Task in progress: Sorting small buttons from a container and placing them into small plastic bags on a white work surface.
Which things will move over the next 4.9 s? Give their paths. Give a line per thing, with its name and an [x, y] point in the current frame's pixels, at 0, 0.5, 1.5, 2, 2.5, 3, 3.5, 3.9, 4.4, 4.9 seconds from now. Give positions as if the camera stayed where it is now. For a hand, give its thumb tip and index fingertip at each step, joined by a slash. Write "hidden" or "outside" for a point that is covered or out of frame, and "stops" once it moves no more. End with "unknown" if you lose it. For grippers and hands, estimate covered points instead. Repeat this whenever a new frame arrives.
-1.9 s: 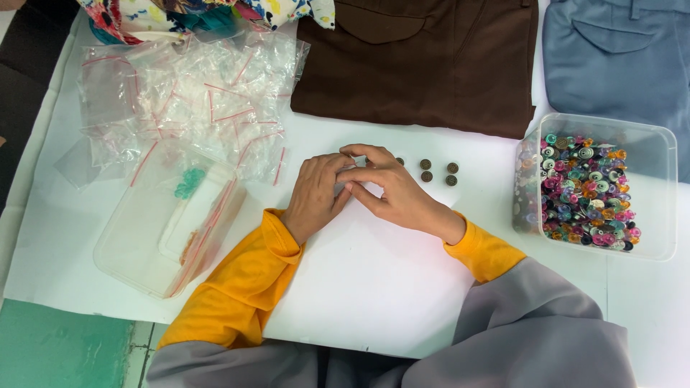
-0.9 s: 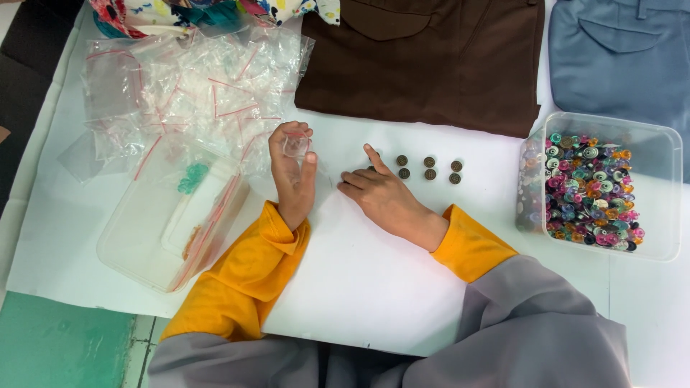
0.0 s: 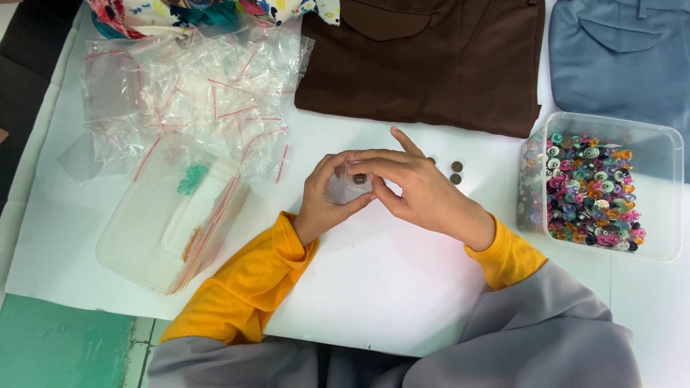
small clear zip bag: [347, 184] [343, 182] [344, 167] [356, 175] [359, 184] [361, 186] [361, 189] [365, 189] [363, 190] [359, 190]
dark round metal button: [359, 178] [341, 196] [348, 186] [353, 191] [353, 196] [354, 199] [354, 203] [359, 202] [356, 206] [350, 206]
dark round metal button: [374, 156] [374, 156] [386, 147] [392, 142] [377, 160] [378, 164] [381, 166] [377, 165] [375, 169] [372, 170]
left hand: [374, 194]/[357, 154] [370, 190]/[351, 149] [333, 150]/[345, 137] [352, 157]/[360, 159] [363, 175]/[362, 167] [362, 176]/[363, 167] [366, 180]/[368, 169] [368, 188]/[370, 174] [368, 186]/[370, 171] [367, 181]/[370, 170]
right hand: [370, 177]/[351, 174] [362, 185]/[363, 188] [372, 179]/[368, 174] [393, 147]/[380, 142] [387, 158]/[370, 156] [384, 164]/[369, 163] [391, 161]/[374, 162] [387, 162]/[372, 162] [380, 167]/[372, 157] [378, 168]/[370, 155]

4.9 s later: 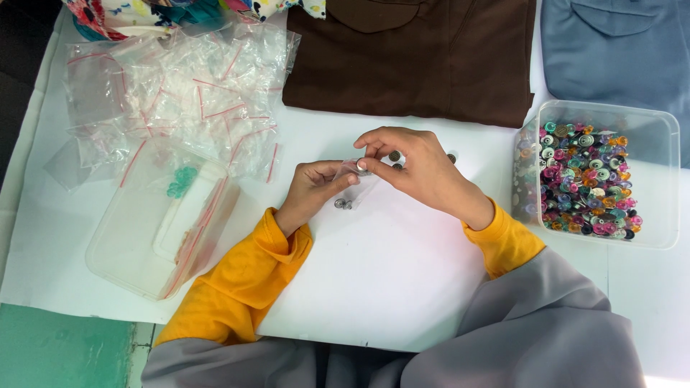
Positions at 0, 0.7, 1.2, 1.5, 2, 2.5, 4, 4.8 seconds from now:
small clear zip bag: [349, 185] [355, 186] [348, 146] [348, 145] [359, 165] [372, 180] [370, 174] [366, 165]
dark round metal button: [395, 155] [395, 155] [395, 155] [398, 146] [404, 129] [384, 162] hidden hidden
left hand: [358, 177]/[361, 165] [344, 164]/[382, 169] [325, 125]/[364, 120] [317, 123]/[355, 116] [340, 140]/[378, 138] [363, 165]/[392, 162] [358, 157]/[388, 154] [341, 136]/[381, 138]
right hand: [367, 162]/[358, 150] [374, 169]/[355, 156] [405, 137]/[393, 115] [397, 179]/[391, 171] [409, 134]/[398, 131] [392, 161]/[383, 161] [388, 152]/[391, 149] [444, 171]/[438, 166]

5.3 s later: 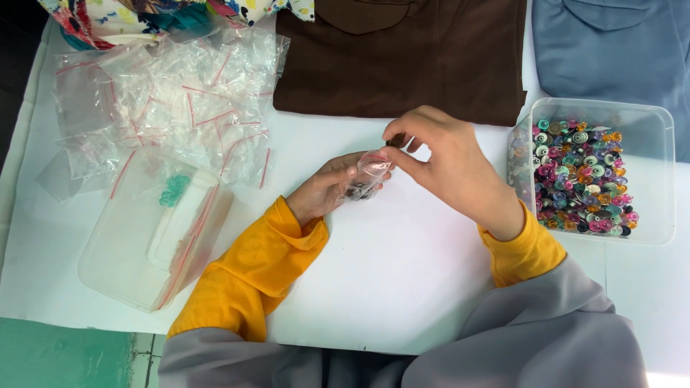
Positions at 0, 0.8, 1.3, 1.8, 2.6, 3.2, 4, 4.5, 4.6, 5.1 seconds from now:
small clear zip bag: [367, 176] [330, 147] [354, 132] [370, 144] [368, 136] [363, 152] [383, 133] [385, 145] [385, 143] [386, 132]
left hand: [356, 168]/[383, 155] [297, 129]/[339, 119] [356, 143]/[360, 128] [365, 150]/[360, 138] [365, 154]/[362, 147] [361, 164]/[361, 150] [376, 175]/[368, 145] [366, 169]/[365, 146] [365, 167]/[365, 147] [364, 163]/[363, 145]
right hand: [385, 147]/[387, 137] [347, 166]/[354, 162] [374, 138]/[370, 142] [370, 151]/[369, 144] [374, 158]/[373, 148] [366, 171]/[364, 151] [374, 158]/[371, 143] [370, 156]/[370, 136] [369, 155]/[370, 139] [374, 147]/[372, 138]

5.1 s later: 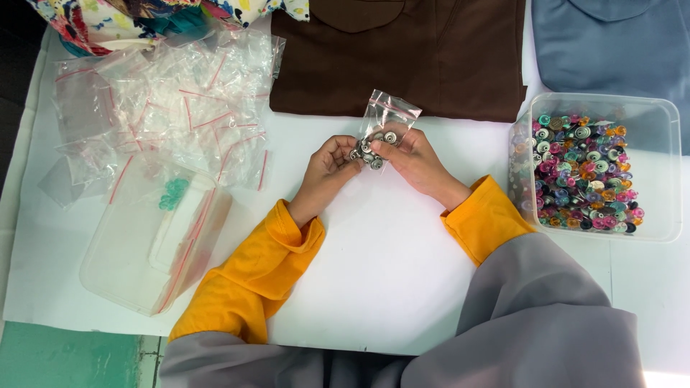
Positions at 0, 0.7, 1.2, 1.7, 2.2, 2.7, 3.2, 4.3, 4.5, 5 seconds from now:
small clear zip bag: [383, 130] [375, 137] [373, 149] [376, 130] [374, 130] [377, 133] [371, 145] [364, 141] [363, 140] [369, 146]
right hand: [370, 146]/[368, 137] [370, 159]/[366, 142] [370, 160]/[364, 139] [378, 144]/[371, 132] [380, 132]/[368, 135] [381, 130]/[365, 133] [372, 142]/[364, 137] [375, 148]/[375, 134] [374, 150]/[371, 134] [370, 160]/[366, 145]

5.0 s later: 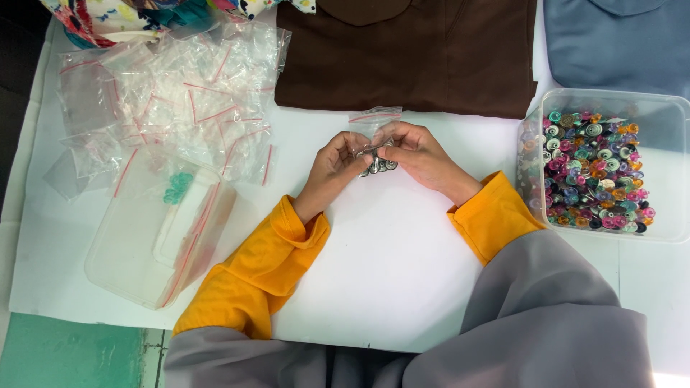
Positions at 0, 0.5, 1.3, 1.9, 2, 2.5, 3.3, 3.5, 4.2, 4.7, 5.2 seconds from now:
small clear zip bag: [375, 142] [370, 149] [376, 146] [378, 143] [376, 144] [380, 135] [373, 137] [373, 139] [362, 133] [355, 131] [368, 137]
left hand: [372, 157]/[367, 146] [373, 170]/[368, 152] [373, 167]/[369, 152] [378, 164]/[368, 156] [377, 162]/[370, 155] [379, 157]/[369, 138] [363, 152]/[359, 148] [363, 152]/[359, 148] [373, 160]/[364, 141] [361, 144]/[358, 134] [372, 157]/[365, 146]

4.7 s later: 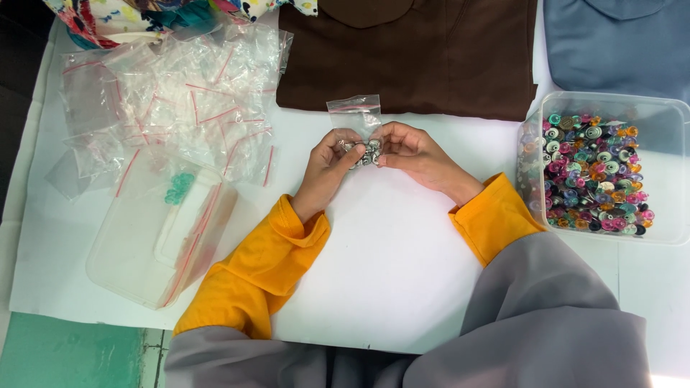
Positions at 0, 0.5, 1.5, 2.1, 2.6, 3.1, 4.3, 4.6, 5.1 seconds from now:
small clear zip bag: [357, 131] [369, 138] [381, 163] [369, 167] [369, 164] [371, 168] [371, 172] [363, 167] [351, 146]
left hand: [362, 145]/[359, 134] [374, 158]/[366, 147] [366, 170]/[366, 163] [350, 138]/[353, 142] [352, 135]/[350, 147] [361, 144]/[354, 146] [364, 151]/[361, 148] [349, 141]/[348, 143] [334, 128]/[331, 137]
right hand: [377, 161]/[374, 141] [380, 153]/[375, 140] [386, 160]/[373, 144] [381, 145]/[379, 141] [382, 141]/[386, 143] [382, 142]/[383, 138] [376, 146]/[374, 147] [380, 141]/[372, 139] [349, 186]/[356, 140]

